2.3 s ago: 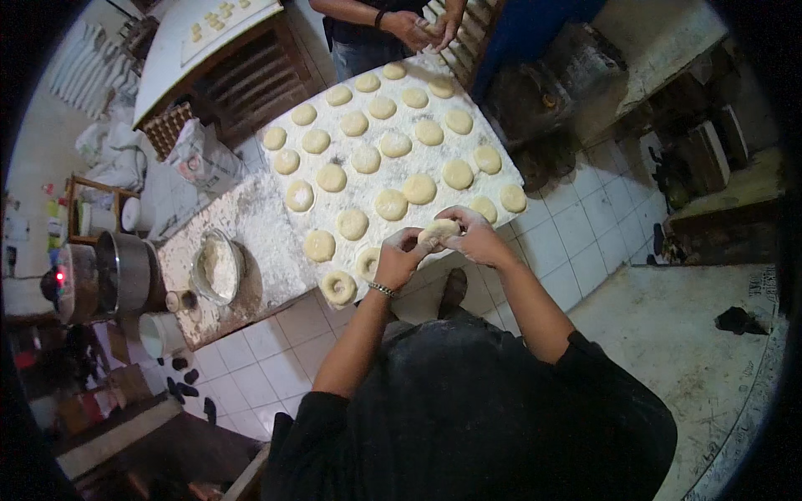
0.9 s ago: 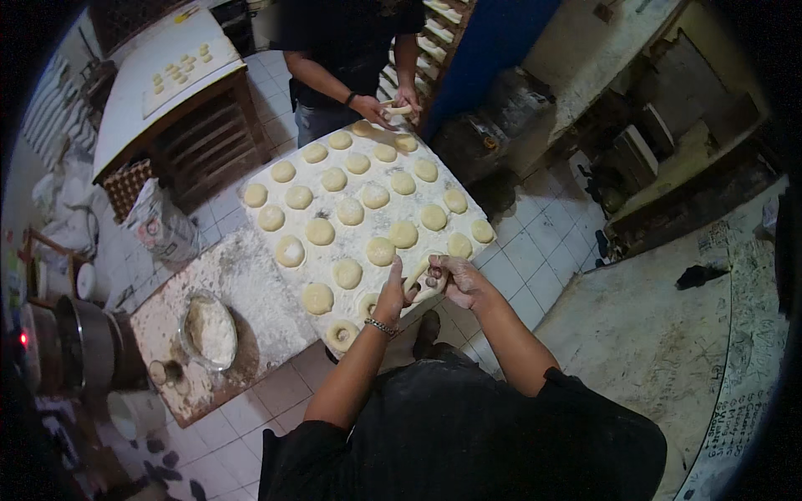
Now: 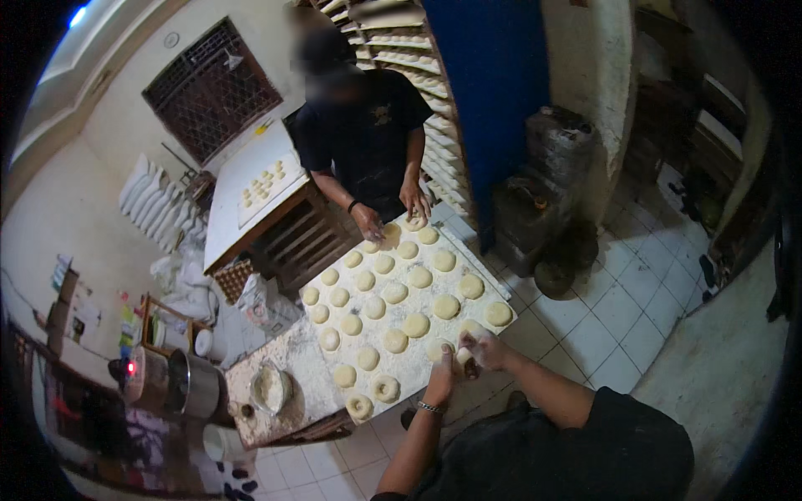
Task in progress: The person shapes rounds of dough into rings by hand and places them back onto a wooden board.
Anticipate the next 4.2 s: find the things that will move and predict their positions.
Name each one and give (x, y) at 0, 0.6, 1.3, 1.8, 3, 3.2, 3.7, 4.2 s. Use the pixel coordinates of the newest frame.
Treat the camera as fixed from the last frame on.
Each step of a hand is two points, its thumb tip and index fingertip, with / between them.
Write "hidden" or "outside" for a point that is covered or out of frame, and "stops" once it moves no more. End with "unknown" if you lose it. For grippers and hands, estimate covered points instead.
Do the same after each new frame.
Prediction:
pale dough piece: (465, 361) (451, 376) (412, 372) stops
pale dough piece: (437, 352) (437, 352) (437, 352) (441, 333) (421, 360) (419, 349) (441, 325) (447, 356)
left hand: (447, 350)/(461, 363) (407, 373)/(437, 384) (419, 407)/(411, 396) (427, 363)/(410, 361) (417, 362)/(415, 357) (414, 351)/(418, 349) (413, 314)/(436, 315) (431, 346)/(443, 352)
right hand: (452, 339)/(461, 353) (454, 393)/(459, 390) (467, 359)/(473, 353) (444, 339)/(441, 329) (423, 359)/(427, 346) (425, 355)/(430, 339) (449, 325)/(445, 317) (423, 337)/(454, 356)

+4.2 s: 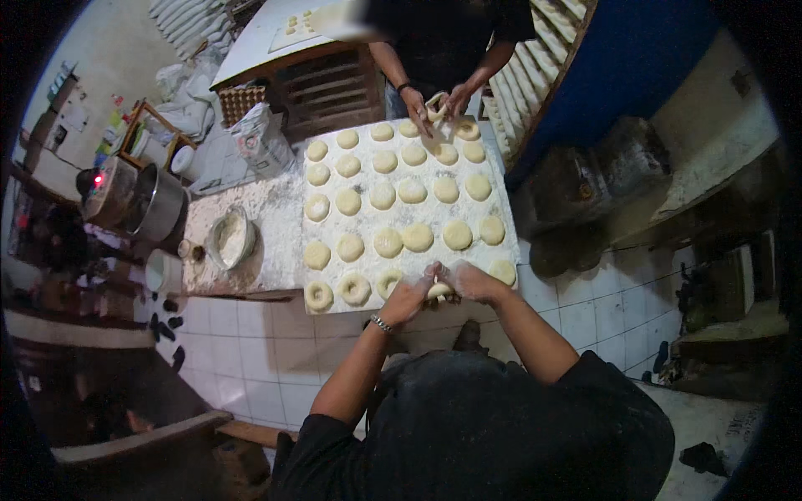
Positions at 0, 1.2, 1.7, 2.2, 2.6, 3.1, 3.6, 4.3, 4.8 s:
pale dough piece: (440, 293) (485, 300) (432, 271) (432, 272) (432, 279) stops
pale dough piece: (466, 275) (466, 275) (466, 275) (466, 281) (480, 246) (474, 270) (446, 249) (452, 241) (421, 289)
left hand: (429, 275)/(434, 284) (493, 331)/(488, 315) (424, 303)/(425, 311) (435, 293)/(428, 287) (448, 279)/(432, 272) (467, 274)/(464, 274) (428, 242)/(436, 245) (413, 227)/(428, 241) (388, 261)/(415, 279)
right hand: (430, 264)/(445, 296) (489, 300)/(479, 296) (454, 262)/(458, 261) (474, 287)/(472, 269) (475, 251)/(473, 235) (470, 271)/(469, 252) (443, 253)/(450, 243) (450, 223)/(444, 230) (402, 240)/(418, 267)

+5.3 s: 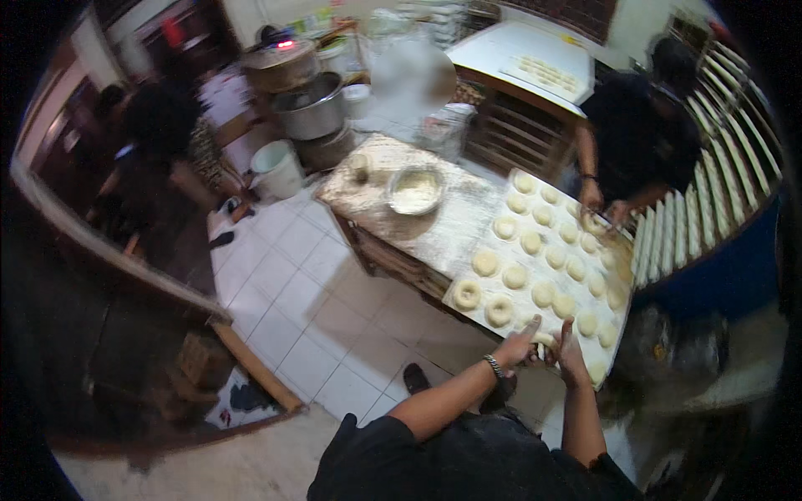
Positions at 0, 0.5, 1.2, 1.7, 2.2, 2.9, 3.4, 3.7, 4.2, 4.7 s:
pale dough piece: (545, 344) (583, 368) (582, 349) stops
pale dough piece: (598, 369) (598, 369) (598, 369) (596, 371) (612, 345) (575, 347) (575, 347) (588, 360) (627, 376) (637, 362)
left hand: (538, 340)/(534, 343) (566, 354)/(564, 371) (529, 372)/(521, 362) (553, 349)/(545, 338) (602, 345)/(599, 341) (564, 342)/(563, 340) (559, 317)/(562, 339) (588, 332)/(582, 343) (620, 348)/(615, 366) (626, 344)/(621, 359)
right hand: (562, 319)/(541, 343) (565, 372)/(559, 376) (589, 371)/(596, 359) (587, 373)/(592, 370) (599, 353)/(604, 345) (566, 352)/(570, 335) (571, 341)/(564, 343) (602, 339)/(577, 354) (637, 357)/(610, 371) (646, 346)/(624, 357)

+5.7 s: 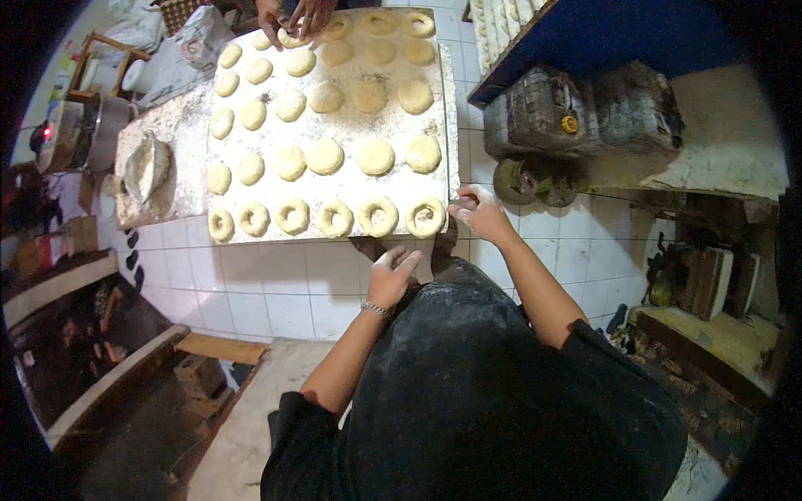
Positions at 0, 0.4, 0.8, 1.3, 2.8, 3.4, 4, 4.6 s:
pale dough piece: (422, 154) (422, 154) (403, 171) (328, 211) (305, 209) (387, 213) (485, 242) (446, 165)
left hand: (414, 253)/(411, 251) (387, 243)/(388, 245) (378, 221)/(365, 208) (323, 215)/(321, 200) (274, 196)/(312, 203) (363, 192)/(384, 212) (475, 260)/(474, 256) (440, 167)/(435, 169)
right hand: (445, 207)/(457, 197) (421, 156)/(429, 135) (406, 177)/(398, 158) (331, 217)/(334, 200) (302, 188)/(327, 207) (375, 198)/(382, 197) (490, 223)/(479, 225) (458, 161)/(459, 155)

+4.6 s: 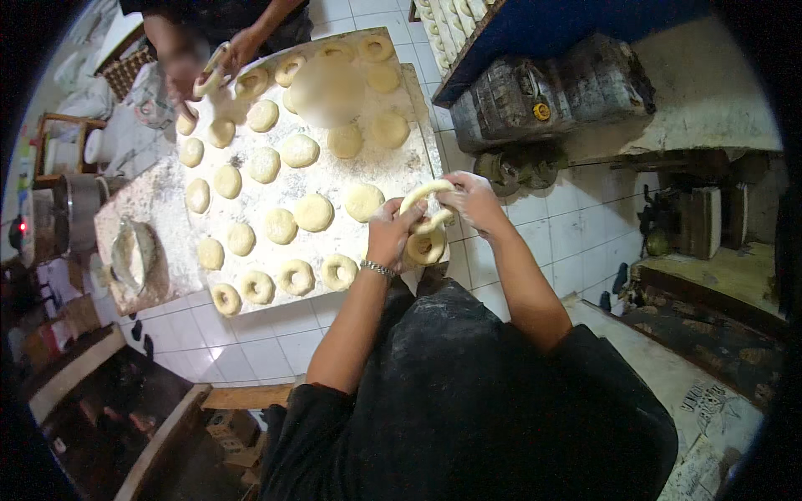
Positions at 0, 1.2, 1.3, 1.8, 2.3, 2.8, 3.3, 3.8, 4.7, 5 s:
pale dough piece: (427, 205) (414, 184) stops
pale dough piece: (365, 203) (374, 270) (370, 277) (324, 304) (341, 289) (381, 258) (391, 318) (370, 252) (369, 245) (369, 245)
pale dough piece: (313, 213) (313, 213) (313, 213) (313, 213) (313, 213) (313, 213) (313, 213) (313, 213) (330, 347) (321, 380)
left hand: (422, 212)/(417, 210) (379, 287)/(365, 270) (374, 292)/(363, 278) (304, 307)/(326, 306) (315, 270)/(344, 265) (345, 216)/(354, 209) (357, 321)/(381, 312) (364, 269)/(362, 262) (328, 360)/(316, 341) (321, 388)/(307, 373)
right hand: (438, 198)/(437, 188) (378, 276)/(371, 254) (373, 282)/(368, 255) (325, 313)/(324, 289) (336, 282)/(339, 287) (344, 237)/(358, 229) (389, 336)/(378, 305) (382, 254)/(395, 229) (331, 350)/(325, 327) (322, 382)/(315, 364)

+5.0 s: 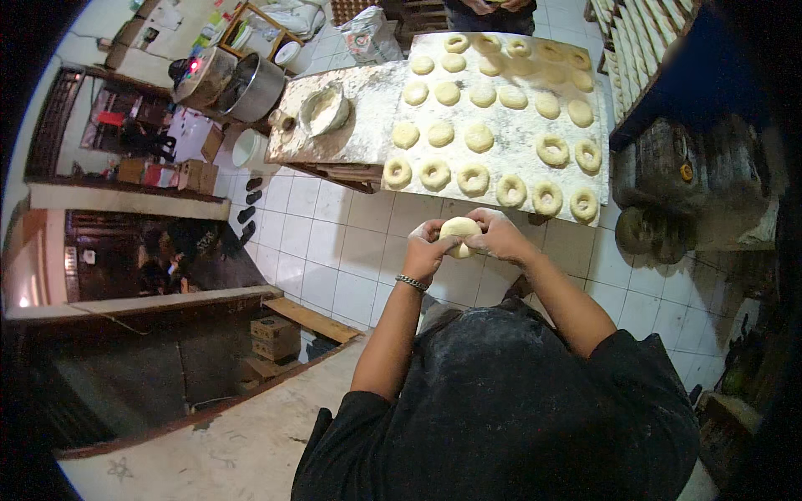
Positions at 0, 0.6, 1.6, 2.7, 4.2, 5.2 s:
pale dough piece: (460, 235) (353, 287) (315, 186) (300, 155) (521, 129) (488, 132)
pale dough piece: (479, 138) (479, 138) (479, 138) (479, 138) (479, 138) (403, 196)
left hand: (458, 239)/(450, 225) (354, 286)/(365, 278) (303, 170)/(328, 185) (296, 129)/(322, 152) (483, 137)/(486, 124) (385, 196)/(389, 186)
right hand: (461, 235)/(461, 222) (360, 285)/(363, 266) (317, 165)/(342, 182) (324, 147)/(322, 162) (527, 147)/(542, 152) (395, 207)/(403, 198)

